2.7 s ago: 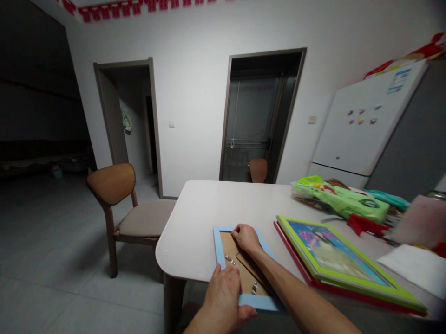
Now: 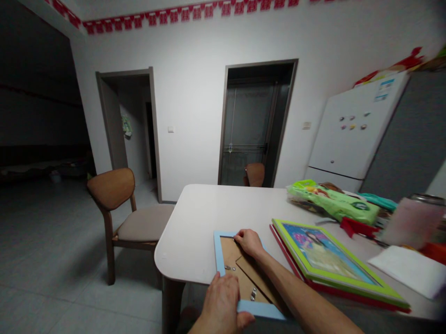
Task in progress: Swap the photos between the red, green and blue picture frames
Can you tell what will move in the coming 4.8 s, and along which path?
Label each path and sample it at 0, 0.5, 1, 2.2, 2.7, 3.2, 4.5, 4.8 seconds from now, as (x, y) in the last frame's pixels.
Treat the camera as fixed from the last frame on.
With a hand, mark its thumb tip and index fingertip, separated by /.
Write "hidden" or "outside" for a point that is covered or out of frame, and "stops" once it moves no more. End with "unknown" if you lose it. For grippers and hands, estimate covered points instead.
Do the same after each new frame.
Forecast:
light blue picture frame: (246, 272) (240, 269) (246, 268) (330, 248) (262, 223) (237, 214) (235, 214) (239, 226)
green picture frame: (330, 255) (330, 255) (330, 255) (330, 255) (269, 232) (244, 214) stops
red picture frame: (326, 267) (326, 267) (326, 267) (326, 267) (265, 240) (240, 224) stops
pink photo of a man with cream paper insert: hidden hidden hidden (332, 247) (263, 222) (237, 212) (235, 213) (240, 225)
left hand: (253, 323)/(242, 284) (248, 319)/(239, 281) (263, 332)/(256, 290) (318, 270)/(308, 250) (245, 247)/(246, 232) (220, 228)/(213, 213) unknown
right hand: (236, 237)/(236, 241) (254, 287)/(245, 290) (267, 280)/(257, 260) (370, 256)/(357, 252) (290, 233)/(285, 232) (258, 213)/(262, 203) (238, 232)/(236, 224) (243, 247)/(239, 233)

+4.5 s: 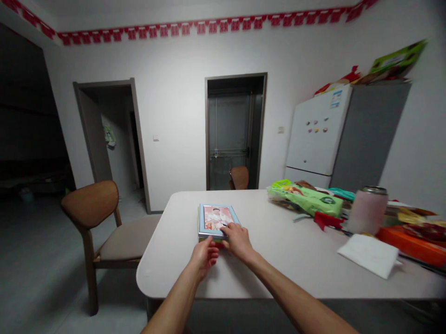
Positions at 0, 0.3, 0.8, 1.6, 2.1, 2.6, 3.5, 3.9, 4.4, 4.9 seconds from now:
light blue picture frame: (218, 220) (221, 233) (239, 295) (235, 277) (230, 277) (230, 279) (228, 275) (230, 277) (235, 281) (239, 280)
brown backing board of the blue frame: hidden hidden (239, 293) (234, 275) (228, 275) (228, 275) (228, 275) (228, 275) (193, 268) (178, 277)
pink photo of a man with cream paper insert: (218, 219) (222, 231) hidden hidden hidden hidden hidden hidden (226, 272) (226, 272)
right hand: (220, 238)/(219, 230) (224, 254)/(220, 240) (266, 273)/(247, 271) (251, 265)/(244, 259) (231, 253)/(227, 253) (218, 256)/(215, 247) (240, 303)/(231, 299) (240, 281)/(231, 267) (217, 267)/(212, 255) (257, 269)/(255, 251)

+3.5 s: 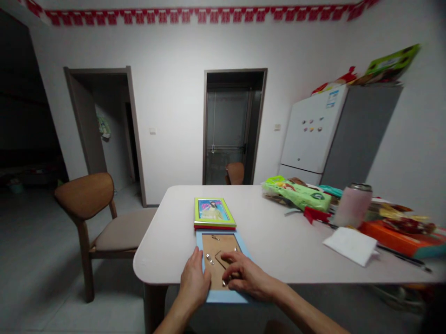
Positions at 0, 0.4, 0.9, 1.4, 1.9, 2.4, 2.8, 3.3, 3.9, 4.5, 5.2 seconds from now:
light blue picture frame: (222, 264) (224, 266) (228, 269) (231, 269) (233, 267) (240, 269) (238, 271) (238, 268) (238, 268) (238, 268) (232, 273)
brown backing board of the blue frame: (222, 263) (222, 264) (189, 257) (174, 265) (168, 266) stops
pink photo of a man with cream paper insert: hidden hidden (221, 258) (221, 258) (233, 262) (213, 263) (199, 264) (212, 264) (213, 259) (224, 259) (230, 263)
left hand: (204, 273)/(200, 251) (207, 269)/(202, 251) (175, 247)/(176, 250) (161, 255)/(160, 246) (252, 302)/(233, 258) unknown
right hand: (233, 289)/(224, 285) (233, 269)/(225, 257) (212, 256)/(207, 245) (249, 258)/(248, 243) (248, 253)/(244, 236) (257, 254)/(250, 245) (253, 257)/(250, 251) (225, 261)/(216, 247) (227, 252)/(224, 237) (241, 245)/(235, 237) (244, 246)/(238, 241)

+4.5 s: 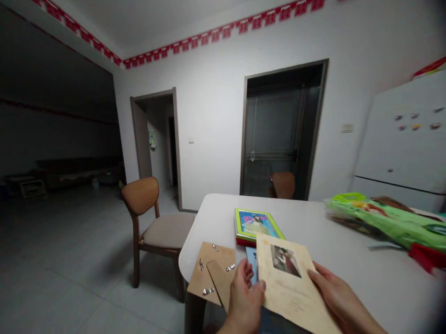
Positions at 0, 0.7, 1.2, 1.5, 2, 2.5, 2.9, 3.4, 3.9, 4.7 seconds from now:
light blue picture frame: (268, 297) (294, 302) (289, 298) (289, 298) (289, 298) (289, 298) (289, 298) (291, 296) (285, 292) (285, 293)
brown backing board of the blue frame: (215, 275) (215, 275) (215, 275) (215, 275) (218, 268) (276, 289) (286, 292) (286, 293) (281, 291) (282, 292)
pink photo of a man with cream paper insert: (293, 281) (293, 288) (293, 295) (293, 295) (295, 281) stops
left hand: (266, 285)/(252, 262) outside/(267, 295) outside/(286, 310) outside/(286, 311) (197, 292)/(200, 265) (272, 328)/(264, 291) outside/(280, 307) outside/(276, 301) outside/(279, 318) outside/(278, 313)
right hand: (301, 271)/(291, 260) (305, 274)/(294, 265) (300, 285)/(295, 273) (282, 278)/(276, 267) (220, 297)/(221, 275) (312, 324)/(288, 298) (320, 326)/(301, 303) (311, 289)/(300, 289) (272, 262)/(269, 265) (270, 253)/(269, 254)

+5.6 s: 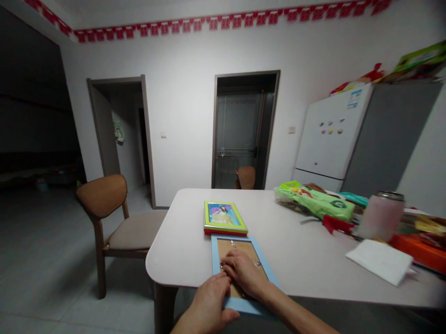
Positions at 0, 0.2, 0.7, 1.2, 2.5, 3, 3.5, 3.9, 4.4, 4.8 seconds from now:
light blue picture frame: (241, 273) (239, 271) (242, 271) (281, 250) (303, 254) stops
green picture frame: (224, 216) (224, 216) (224, 216) (224, 216) (224, 213) (225, 236) (241, 273) (239, 274) (233, 271) (235, 272)
brown backing board of the blue frame: (240, 270) (239, 268) (242, 268) (269, 247) hidden hidden hidden hidden hidden hidden
blue photo of a woman with cream paper insert: (224, 215) (224, 215) (224, 215) (224, 215) (224, 213) (226, 233) hidden hidden hidden hidden
left hand: (239, 320)/(235, 290) (237, 314)/(235, 290) (250, 328)/(246, 290) (285, 290)/(272, 270) unknown
right hand: (227, 263)/(224, 270) (245, 285)/(236, 291) (273, 278)/(264, 262) unknown

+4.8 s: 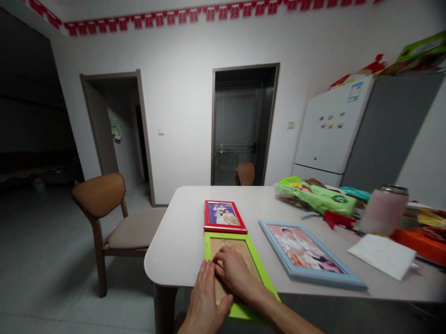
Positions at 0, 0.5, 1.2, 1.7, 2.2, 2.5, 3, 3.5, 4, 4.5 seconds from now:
green picture frame: (236, 272) (237, 273) (235, 271) (245, 276) (240, 271) (240, 272) (245, 269) (244, 265) (247, 274) (248, 274)
brown backing board of the green frame: (235, 270) (235, 270) (233, 269) (223, 261) (179, 262) (181, 264) (178, 265) stops
blue photo of a woman with cream paper insert: hidden hidden hidden hidden (238, 268) (238, 268) (243, 266) (228, 243) (208, 265) (213, 267)
left hand: (226, 296)/(214, 264) (228, 296)/(214, 263) (227, 296)/(213, 263) (213, 258)/(209, 246) (171, 257)/(173, 251) (167, 261)/(160, 243) (254, 301)/(244, 264) (226, 270)/(230, 244) (188, 283)/(188, 266) (200, 293)/(200, 268)
right hand: (215, 264)/(214, 263) (225, 240)/(226, 244) (239, 270)/(237, 261) (230, 262)/(227, 256) (258, 265)/(258, 254) (261, 267)/(259, 252) (266, 259)/(265, 243) (258, 253)/(260, 237) (267, 262)/(264, 251) (238, 260)/(236, 248)

